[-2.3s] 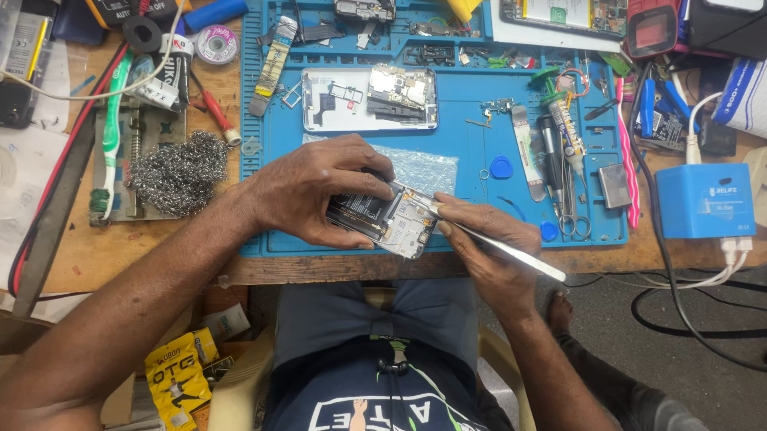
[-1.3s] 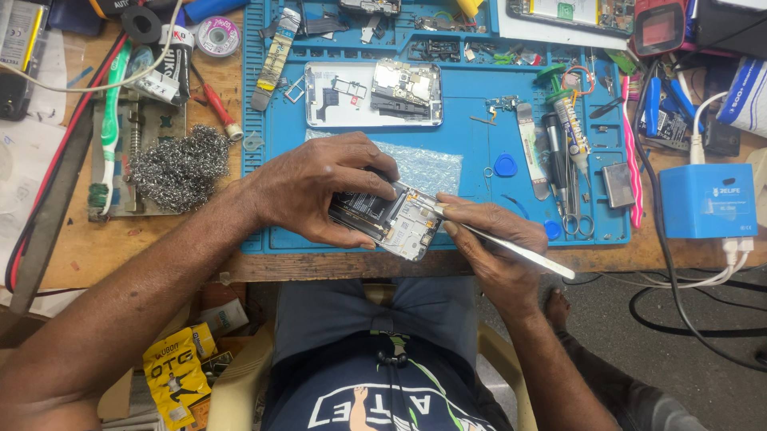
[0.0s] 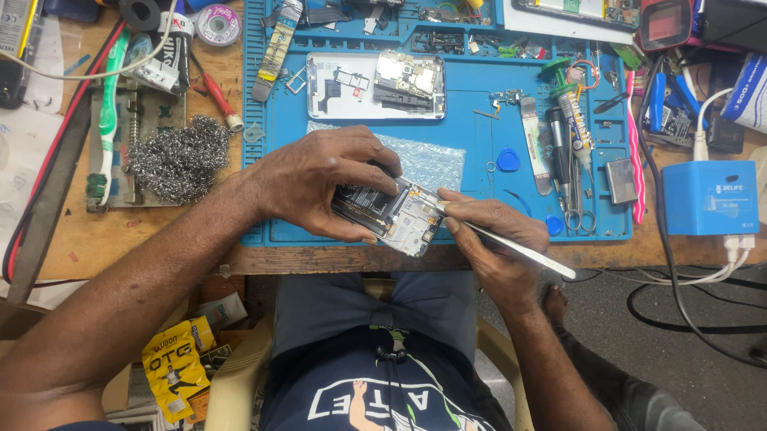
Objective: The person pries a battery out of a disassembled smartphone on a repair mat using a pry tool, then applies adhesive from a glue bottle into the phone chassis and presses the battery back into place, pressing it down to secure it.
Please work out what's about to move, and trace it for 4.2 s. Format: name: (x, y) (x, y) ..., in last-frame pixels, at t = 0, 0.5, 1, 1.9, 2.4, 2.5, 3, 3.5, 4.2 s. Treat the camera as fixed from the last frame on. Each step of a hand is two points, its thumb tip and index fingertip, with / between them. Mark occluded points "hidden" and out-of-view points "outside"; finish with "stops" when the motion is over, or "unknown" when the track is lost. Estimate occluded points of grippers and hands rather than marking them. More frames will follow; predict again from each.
opened smartphone chassis with battery: (383, 213) (385, 209) (385, 205) (388, 207) (389, 205) (389, 204) (396, 200) stops
silver tweezers: (506, 243) (504, 251) (483, 265) (493, 252) (480, 264) (477, 265) (459, 266) (460, 268) (472, 267)
left hand: (370, 240)/(393, 194) (369, 237)/(393, 190) (373, 234)/(394, 187) (373, 235)/(393, 192) (382, 236)/(396, 189) (382, 236)/(396, 187) (394, 233)/(400, 189) stops
right hand: (450, 220)/(449, 209) (446, 222)/(447, 209) (436, 229)/(438, 215) (444, 219)/(447, 206) (436, 223)/(439, 208) (435, 224)/(437, 206) (431, 221)/(435, 206) (432, 221)/(436, 206) (438, 221)/(442, 206)

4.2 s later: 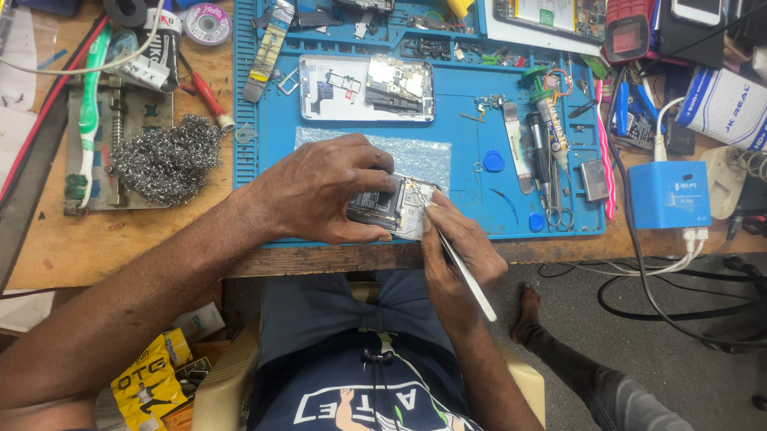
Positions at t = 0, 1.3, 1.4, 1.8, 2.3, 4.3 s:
opened smartphone chassis with battery: (385, 202) (382, 203) (382, 203) (381, 203) (371, 188) (388, 163)
silver tweezers: (460, 263) (458, 257) (460, 256) (477, 246) (541, 192) (519, 180)
left hand: (382, 236)/(388, 192) (377, 235)/(386, 191) (376, 235)/(387, 191) (373, 237)/(386, 192) (361, 223)/(381, 158) (371, 201)/(393, 127)
right hand: (426, 220)/(430, 206) (424, 216)/(429, 198) (424, 215)/(429, 197) (433, 211)/(437, 192) (518, 199)/(514, 200) outside

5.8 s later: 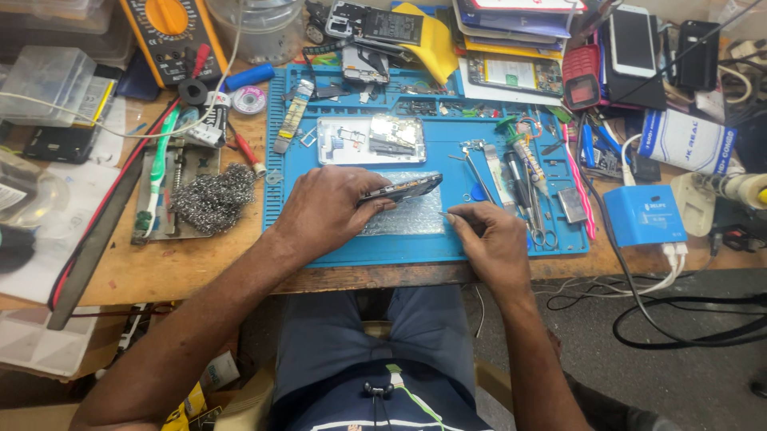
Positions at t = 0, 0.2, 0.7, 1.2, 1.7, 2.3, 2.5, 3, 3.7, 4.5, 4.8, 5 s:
opened smartphone chassis with battery: (391, 192) (392, 191) (391, 192) (394, 196) (399, 193) (399, 193) (401, 194) (411, 198) stops
left hand: (392, 205)/(385, 186) (390, 205)/(384, 188) (387, 203)/(384, 188) (391, 205)/(388, 186) (398, 202)/(396, 187) (401, 202)/(398, 188) (403, 200)/(399, 186) (401, 213)/(388, 206) stops
right hand: (452, 217)/(452, 208) (450, 219)/(450, 211) (463, 196)/(465, 184) (452, 205)/(452, 194) (441, 193)/(436, 186) (444, 192)/(435, 185) (452, 189)/(440, 183) (451, 201)/(449, 187) (442, 198)/(438, 184) stops

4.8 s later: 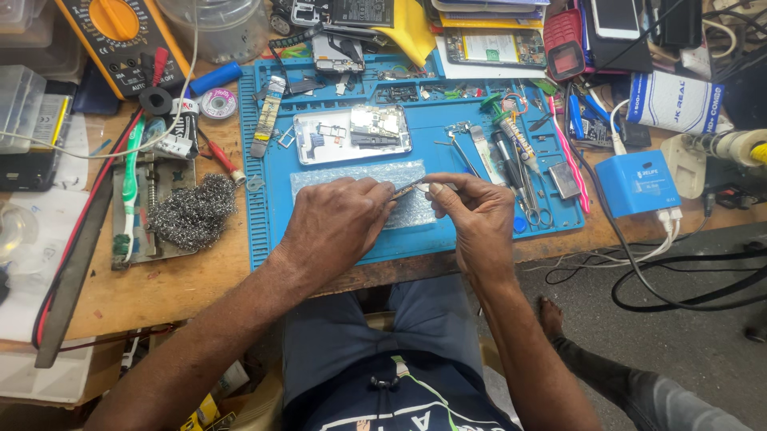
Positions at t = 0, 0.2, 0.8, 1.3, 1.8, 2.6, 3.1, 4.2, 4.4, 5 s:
right hand: (431, 189)/(429, 179) (430, 189)/(429, 177) (430, 189)/(443, 176) (427, 190)/(441, 177) (425, 190)/(429, 170) (412, 182)/(395, 168) (412, 183)/(397, 171) (414, 185)/(414, 180) stops

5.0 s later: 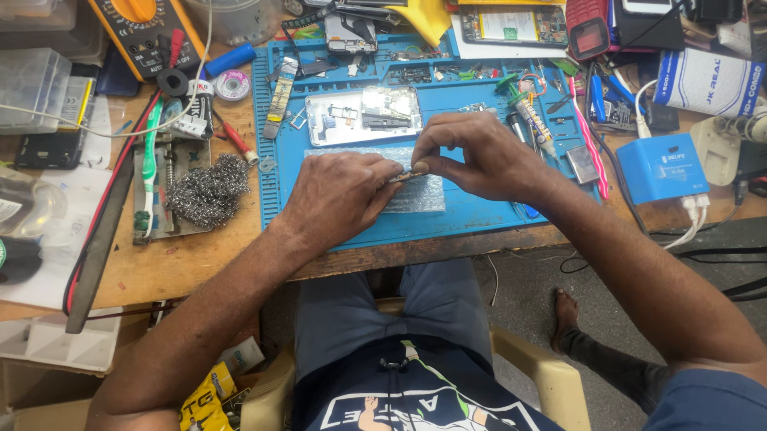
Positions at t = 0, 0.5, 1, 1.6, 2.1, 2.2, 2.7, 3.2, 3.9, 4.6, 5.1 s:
opened smartphone chassis with battery: (401, 177) (399, 177) (397, 178) (381, 171) (379, 190) (379, 191) (387, 198) stops
left hand: (399, 188)/(394, 176) (398, 188)/(393, 176) (397, 186)/(395, 173) (391, 168)/(390, 144) (392, 163)/(393, 153) (387, 164)/(389, 155) (385, 188)/(380, 169) (371, 177)/(369, 170) (397, 167)/(389, 162) stops
right hand: (420, 171)/(420, 162) (414, 166)/(418, 161) (415, 174)/(415, 168) (462, 178)/(461, 175) (421, 154)/(413, 143) (414, 157)/(409, 148) (412, 167)/(414, 164) (411, 168)/(414, 165) (414, 168)/(414, 165) (415, 174)/(417, 169) (413, 174)/(417, 173)

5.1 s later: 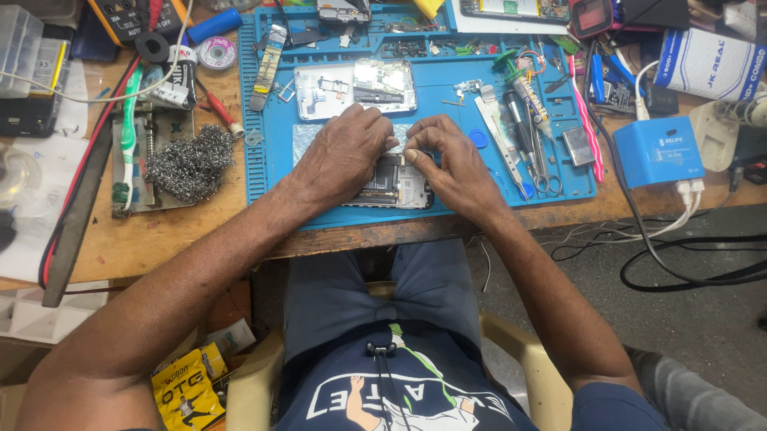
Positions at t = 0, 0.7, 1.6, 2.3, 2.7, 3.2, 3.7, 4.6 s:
opened smartphone chassis with battery: (383, 183) (382, 185) (376, 188) (350, 189) (330, 155) (325, 160) (312, 154) (317, 163)
left hand: (394, 143)/(380, 143) (390, 165)/(386, 142) (389, 159)/(387, 152) (349, 166)/(344, 158) (333, 138)/(333, 138) (328, 144)/(328, 137) (326, 138)/(327, 128) (330, 147)/(332, 135)
right hand: (407, 156)/(410, 155) (404, 153)/(407, 150) (419, 191)/(405, 162) (391, 202)/(378, 166) (330, 198)/(326, 163) (327, 179)/(328, 146) (325, 174)/(334, 138) (333, 189)/(336, 151)

